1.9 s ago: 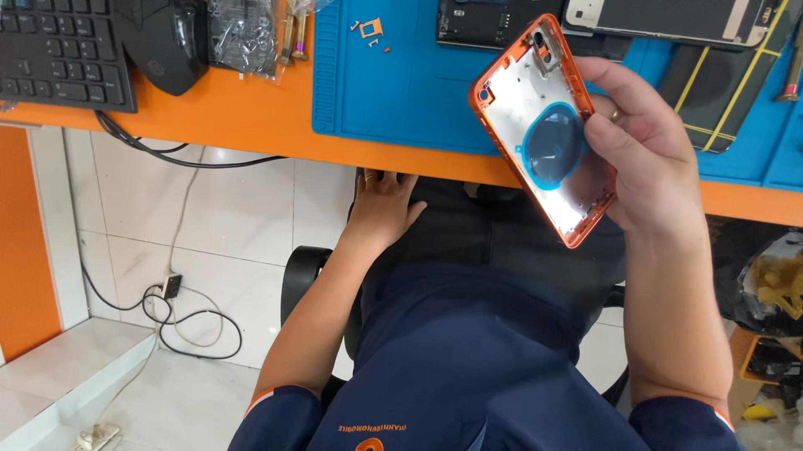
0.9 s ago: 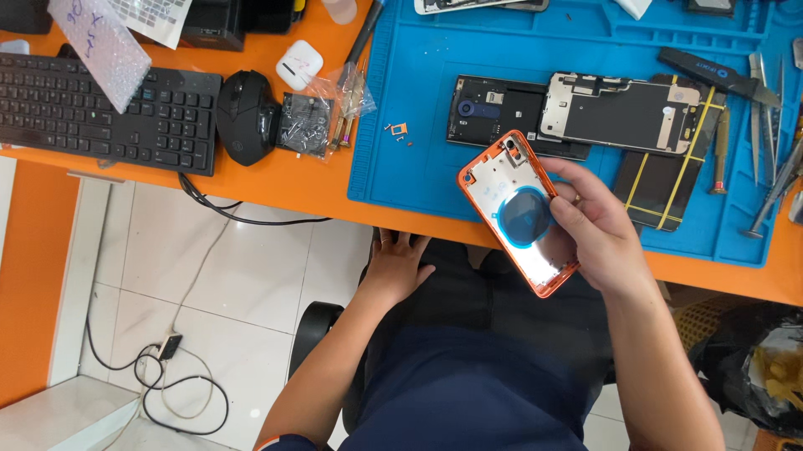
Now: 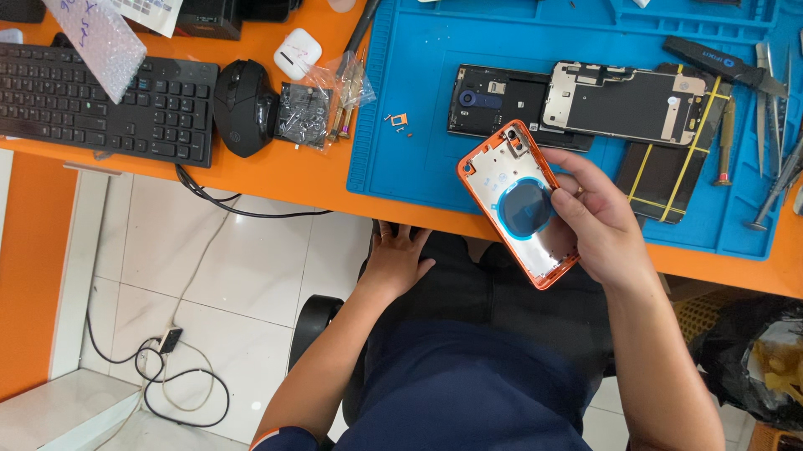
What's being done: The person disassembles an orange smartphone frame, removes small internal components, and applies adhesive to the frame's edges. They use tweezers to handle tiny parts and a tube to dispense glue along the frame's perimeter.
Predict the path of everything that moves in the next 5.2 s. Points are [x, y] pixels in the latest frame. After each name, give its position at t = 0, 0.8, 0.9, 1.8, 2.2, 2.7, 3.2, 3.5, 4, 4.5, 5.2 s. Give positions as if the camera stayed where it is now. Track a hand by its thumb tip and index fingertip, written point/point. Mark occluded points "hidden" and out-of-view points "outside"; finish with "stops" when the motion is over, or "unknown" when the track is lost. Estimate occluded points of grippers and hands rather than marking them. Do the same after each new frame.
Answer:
orange smartphone frame: [522, 204] [504, 212] [501, 220] [504, 244] [500, 241] [501, 243] [511, 293] [518, 311] [523, 320] [513, 267] [505, 232]
left hand: [434, 267]/[432, 228] [433, 266]/[432, 228] [433, 266]/[432, 228] [468, 279]/[471, 198] [486, 264]/[495, 190] [493, 256]/[504, 201] [431, 303]/[461, 225] [454, 347]/[471, 249] [467, 366]/[474, 260] [446, 262]/[458, 209] [445, 221]/[452, 187]
right hand: [557, 200]/[545, 155] [551, 218]/[540, 184] [550, 233]/[536, 202] [533, 278]/[525, 273] [525, 282]/[528, 285] [523, 276]/[513, 268] [556, 282]/[534, 243] [554, 295]/[529, 251] [554, 302]/[527, 261] [543, 253]/[523, 215] [535, 221]/[516, 186]

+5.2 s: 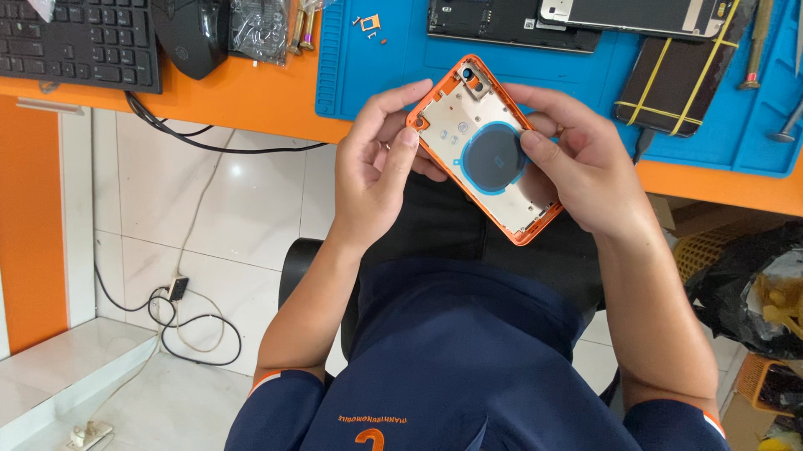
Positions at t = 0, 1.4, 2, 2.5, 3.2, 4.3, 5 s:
orange smartphone frame: [489, 150] [493, 122] [486, 122] stops
left hand: [416, 136]/[426, 96] [388, 69]/[422, 61] [378, 85]/[411, 72] [377, 88]/[412, 75] [380, 89]/[414, 81] [383, 84]/[414, 81] [386, 79]/[418, 78]
right hand: [525, 137]/[505, 97] [531, 108]/[509, 69] [529, 108]/[508, 70] stops

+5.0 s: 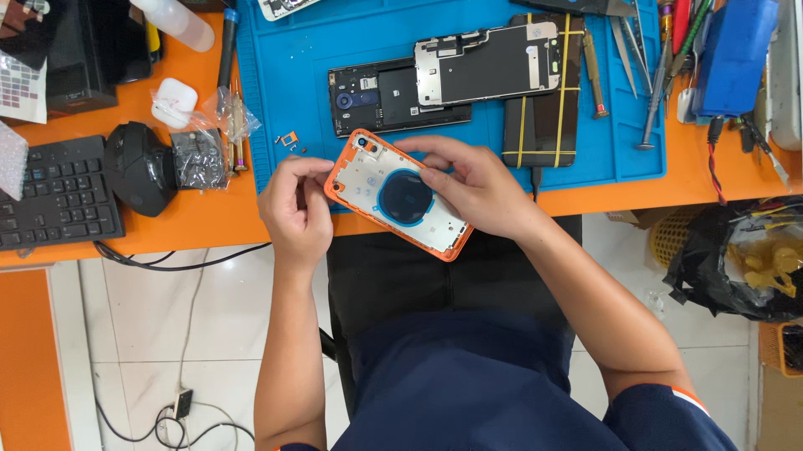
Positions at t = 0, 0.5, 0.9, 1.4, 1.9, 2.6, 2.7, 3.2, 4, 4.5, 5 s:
orange smartphone frame: [399, 194] [399, 194] [399, 195] [398, 192] [400, 189] [400, 194] [397, 195] [385, 190] [401, 167] stops
left hand: [308, 183]/[332, 177] [310, 182]/[331, 176] [313, 182]/[333, 176] [338, 186]/[353, 189] [371, 209]/[362, 205] [366, 219]/[364, 216] [365, 221]/[365, 217] [358, 224]/[369, 224] [320, 192]/[317, 183] [292, 147]/[281, 154] [298, 167]/[291, 175]
right hand: [429, 176]/[399, 152] [430, 177]/[401, 153] [430, 177]/[401, 151] [428, 171]/[400, 146] [432, 169]/[404, 145] [424, 174]/[387, 150] [420, 172]/[381, 152] [418, 165]/[368, 156] [436, 142]/[403, 124] [432, 155]/[422, 122] [414, 175]/[426, 135]

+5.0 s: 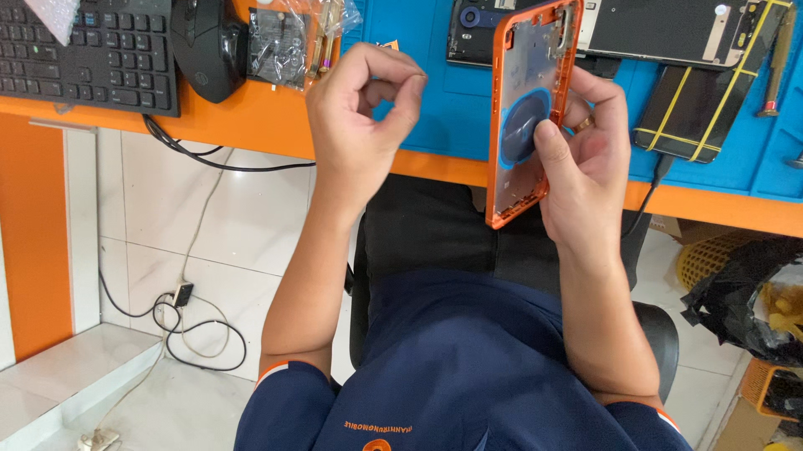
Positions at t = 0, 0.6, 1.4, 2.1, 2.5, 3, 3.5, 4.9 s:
orange smartphone frame: [532, 115] [551, 124] [530, 127] [516, 133] [512, 112] [505, 111] stops
tiny orange side button: [405, 69] [405, 69] [429, 76] [412, 87] [422, 111] [426, 129] [429, 138] hidden
left hand: [416, 86]/[406, 94] [388, 84]/[394, 81] [419, 80]/[423, 79] [403, 92]/[410, 94] [420, 112]/[422, 104] [423, 129]/[422, 135] [425, 134]/[425, 141] unknown
right hand: [546, 130]/[566, 85] [571, 139]/[600, 102] [559, 150]/[592, 109] [546, 118]/[528, 88] [514, 164]/[524, 70] [512, 144]/[509, 84] [491, 147]/[496, 109] [494, 135]/[494, 114]

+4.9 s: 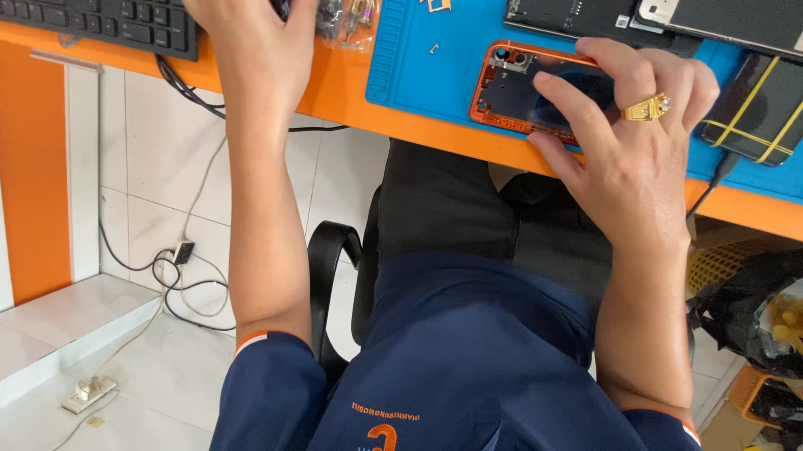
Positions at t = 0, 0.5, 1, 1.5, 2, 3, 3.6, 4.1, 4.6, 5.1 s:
orange smartphone frame: [555, 93] [554, 95] [552, 101] [560, 97] [559, 96] [622, 70] [602, 79] [589, 84] [581, 108] [587, 107]
right hand: [539, 114]/[549, 89] [537, 120]/[549, 85] [538, 112]/[551, 87] [535, 103]/[557, 91] [538, 97]/[555, 84] unknown

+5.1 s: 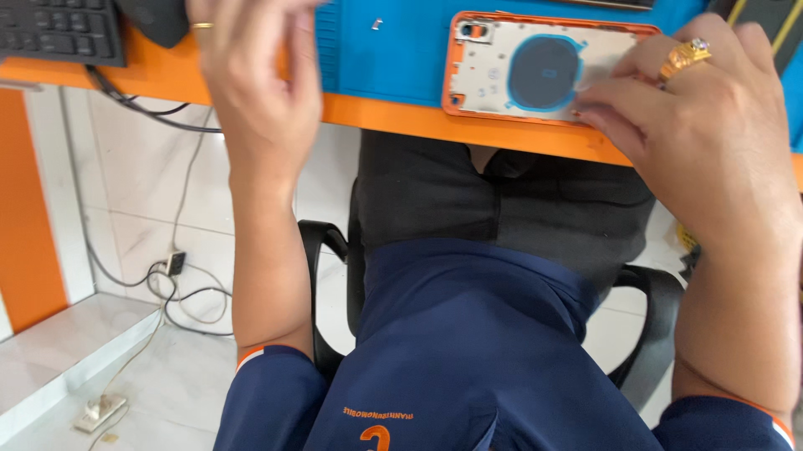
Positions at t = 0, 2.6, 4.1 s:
right hand: [577, 93]/[589, 98] [498, 56]/[514, 80] outside

